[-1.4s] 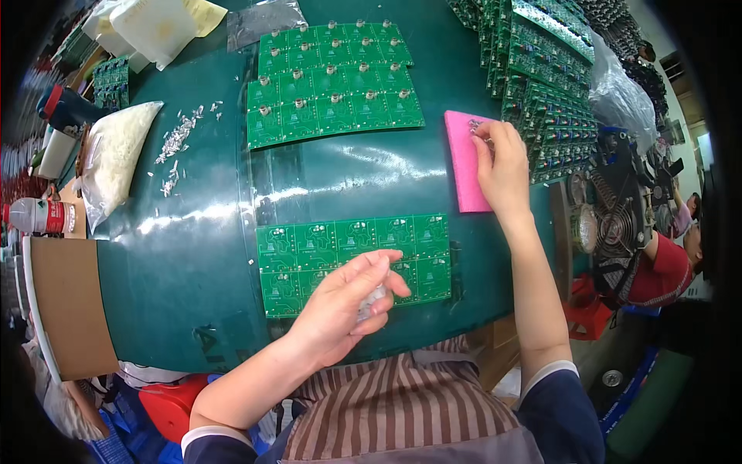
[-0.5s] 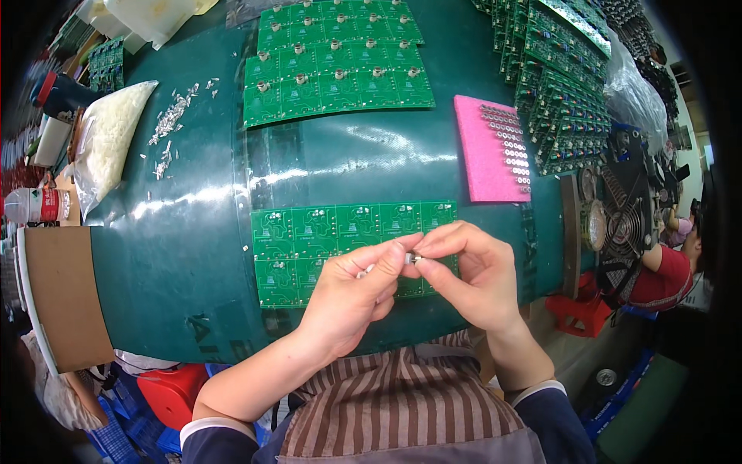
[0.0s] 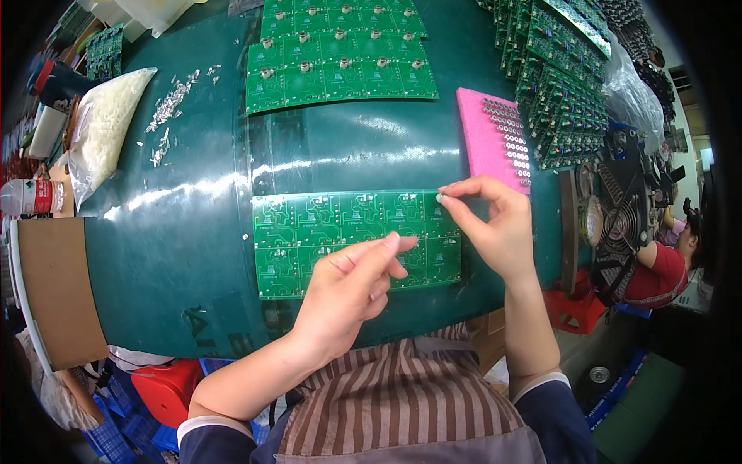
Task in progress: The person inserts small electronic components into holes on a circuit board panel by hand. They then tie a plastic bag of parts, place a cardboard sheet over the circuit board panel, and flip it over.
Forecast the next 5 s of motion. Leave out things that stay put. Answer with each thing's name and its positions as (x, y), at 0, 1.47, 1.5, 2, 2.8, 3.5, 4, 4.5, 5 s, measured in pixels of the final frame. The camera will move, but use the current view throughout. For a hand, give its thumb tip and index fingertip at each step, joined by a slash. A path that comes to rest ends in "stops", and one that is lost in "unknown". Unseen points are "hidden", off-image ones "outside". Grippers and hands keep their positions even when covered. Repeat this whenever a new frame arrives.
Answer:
handful of white plastic spacers: hidden (371, 280) (370, 279) (362, 262) (359, 265) (357, 267) (365, 279) (371, 290) (373, 278)
small metal electronic component: hidden hidden hidden hidden (435, 240) (404, 258) (407, 224) (410, 193) (406, 193)
left hand: (391, 241)/(409, 247) (375, 237)/(397, 231) (374, 237)/(396, 231) (374, 239)/(398, 241) (386, 243)/(401, 242) (380, 238)/(400, 246) (389, 245)/(409, 258) (381, 255)/(398, 242) (366, 235)/(395, 246)
right hand: (452, 198)/(451, 191) (456, 200)/(459, 193) (455, 201)/(459, 194) (508, 141)/(513, 137) (437, 245)/(443, 234) (416, 265)/(421, 258) (423, 228)/(427, 222) (425, 191)/(427, 185) (423, 189)/(423, 185)

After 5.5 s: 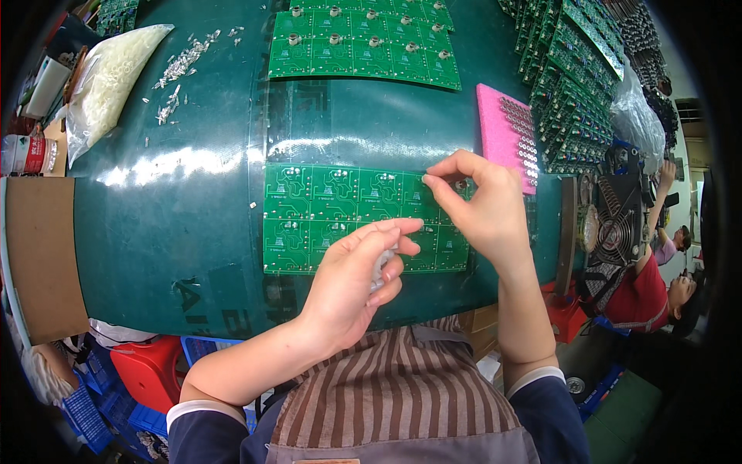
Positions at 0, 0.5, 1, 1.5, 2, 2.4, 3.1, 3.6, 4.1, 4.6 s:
handful of white plastic spacers: (380, 269) (380, 254) (378, 252) (378, 252) (373, 257) (373, 261) (374, 268) stops
small metal electronic component: hidden hidden (514, 128) (431, 229) (421, 235) (390, 172) (383, 171) (382, 170) (385, 176) (385, 176)
left hand: (391, 225)/(413, 227) (405, 226)/(425, 243) (409, 229)/(423, 233) (409, 224)/(425, 220) (411, 227)/(421, 221) (395, 231)/(413, 227) (404, 241)/(417, 232) (397, 236)/(419, 242) (400, 240)/(416, 238) (413, 247)/(428, 241)
right hand: (439, 180)/(441, 175) (512, 122)/(519, 118) (518, 128)/(521, 123) (440, 234)/(442, 221) (429, 243)/(430, 233) (402, 171)/(405, 165) (396, 169)/(402, 166) (395, 173)/(406, 168) (429, 158)/(434, 151) (513, 106)/(519, 106)

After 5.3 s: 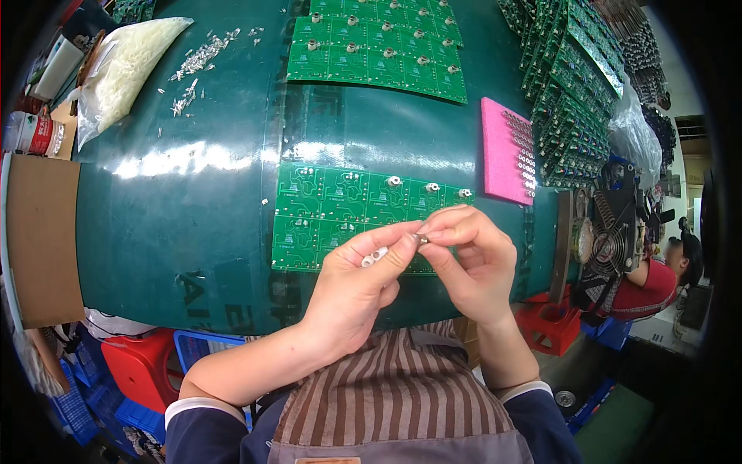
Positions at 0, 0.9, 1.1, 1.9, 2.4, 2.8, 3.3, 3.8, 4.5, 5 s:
handful of white plastic spacers: (373, 258) (375, 283) (379, 277) hidden hidden (353, 256) (347, 257) (341, 258) (359, 287) (354, 289)
small metal electronic component: (422, 239) (361, 180) (348, 169) (347, 177) stops
small metal electronic component: hidden hidden hidden hidden hidden (445, 160) (397, 239) (380, 225) (304, 163) (304, 164)
left hand: (403, 236)/(416, 226) (383, 254)/(402, 239) (382, 253)/(402, 240) (382, 249)/(400, 241) (388, 247)/(406, 255) (378, 233)/(394, 226) (368, 228)/(391, 226) (368, 237)/(385, 224) (360, 255)/(388, 240) (355, 258)/(386, 252)

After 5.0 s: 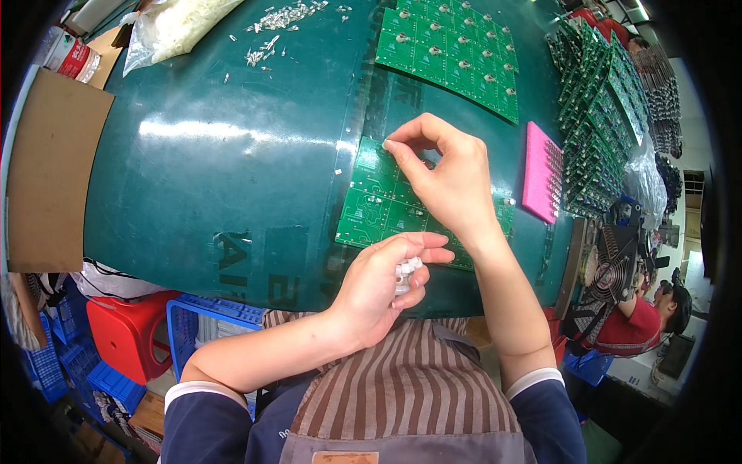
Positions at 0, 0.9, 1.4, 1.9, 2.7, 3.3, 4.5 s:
green circuit board panel: (427, 210) (427, 210) (427, 210) (427, 210) (427, 210) (427, 210) (425, 182)
handful of white plastic spacers: (406, 274) (428, 285) (443, 267) (459, 275) (429, 296) (424, 298) hidden
small metal electronic component: hidden (548, 181) (517, 235) (497, 269) (501, 234) (501, 236) (517, 137)
left hand: (415, 243)/(439, 243) (441, 238)/(454, 254) (470, 257)/(473, 252) (484, 270)/(487, 262) (445, 268)/(456, 270) (443, 265)/(453, 266) (452, 238)/(468, 220)
right hand: (397, 145)/(402, 142) (549, 187)/(553, 187) (519, 239)/(525, 230) (494, 275)/(503, 270) (510, 240)/(511, 234) (511, 240)/(513, 235) (551, 197)/(554, 196)

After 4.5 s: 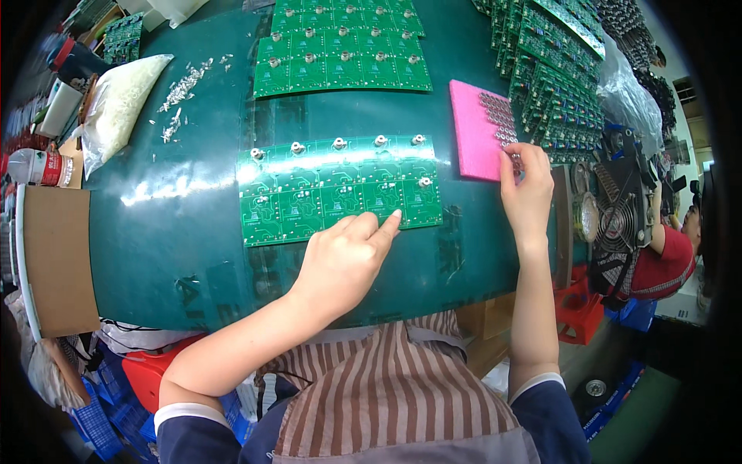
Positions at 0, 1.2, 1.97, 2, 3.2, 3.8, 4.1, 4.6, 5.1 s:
green circuit board panel: (341, 189) (345, 123) (341, 112) stops
handful of white plastic spacers: hidden hidden (365, 207) (363, 212) (357, 234) (357, 224) (351, 233) (350, 237) (339, 226)
small metal electronic component: hidden (491, 124) (396, 155) (393, 155) (384, 96) (381, 99) (379, 101) stops
small metal electronic component: hidden hidden hidden hidden hidden hidden hidden (481, 94) (423, 124)
left hand: (387, 237)/(397, 214) (391, 162)/(393, 153) (375, 164)/(395, 167) (374, 162)/(392, 166) (369, 192)/(388, 193) (362, 184)/(386, 188) (367, 192)/(386, 191) (372, 191)/(388, 194) (362, 182)/(375, 179)
right hand: (509, 155)/(512, 152) (497, 143)/(501, 135) (408, 181)/(409, 165) (407, 181)/(408, 166) (404, 107)/(402, 101) (400, 108)/(399, 103) (400, 114)/(399, 109) (487, 94)/(493, 94) (432, 135)/(432, 126)

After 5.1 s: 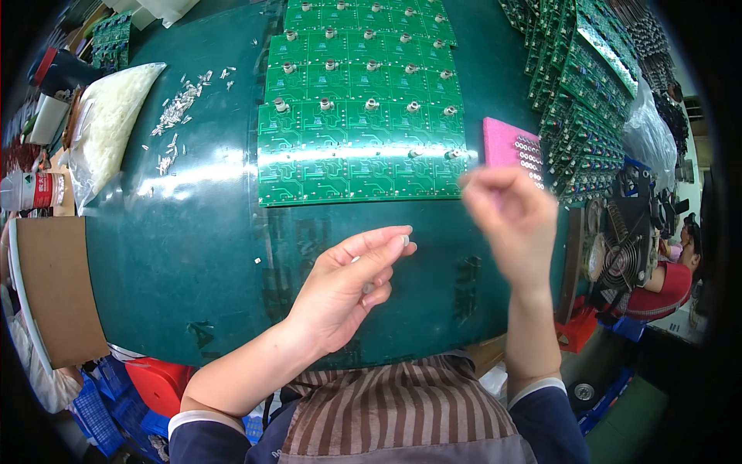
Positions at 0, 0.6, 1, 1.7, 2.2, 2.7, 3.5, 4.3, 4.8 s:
handful of white plastic spacers: (365, 284) (358, 265) (374, 279) (378, 273) (359, 262) (362, 262) (358, 260) (388, 279) (379, 275)
small metal electronic component: (464, 180) (412, 241) (385, 147) (375, 143) (380, 150) stops
small metal electronic component: hidden hidden hidden hidden hidden (525, 138) (404, 237) (334, 140) (336, 142)
left hand: (394, 242)/(404, 231) (397, 242)/(414, 231) (384, 238)/(405, 232) (376, 229)/(398, 238) (388, 236)/(402, 232) (399, 242)/(407, 235) (386, 238)/(400, 223) (387, 241)/(411, 236) (376, 241)/(409, 234)
right hand: (470, 192)/(472, 181) (419, 246)/(421, 234) (400, 152)/(402, 144) (391, 141)/(396, 138) (402, 153)/(407, 144) (530, 143)/(532, 142) (413, 245)/(412, 231) (344, 139)/(350, 133) (348, 140)/(351, 134)

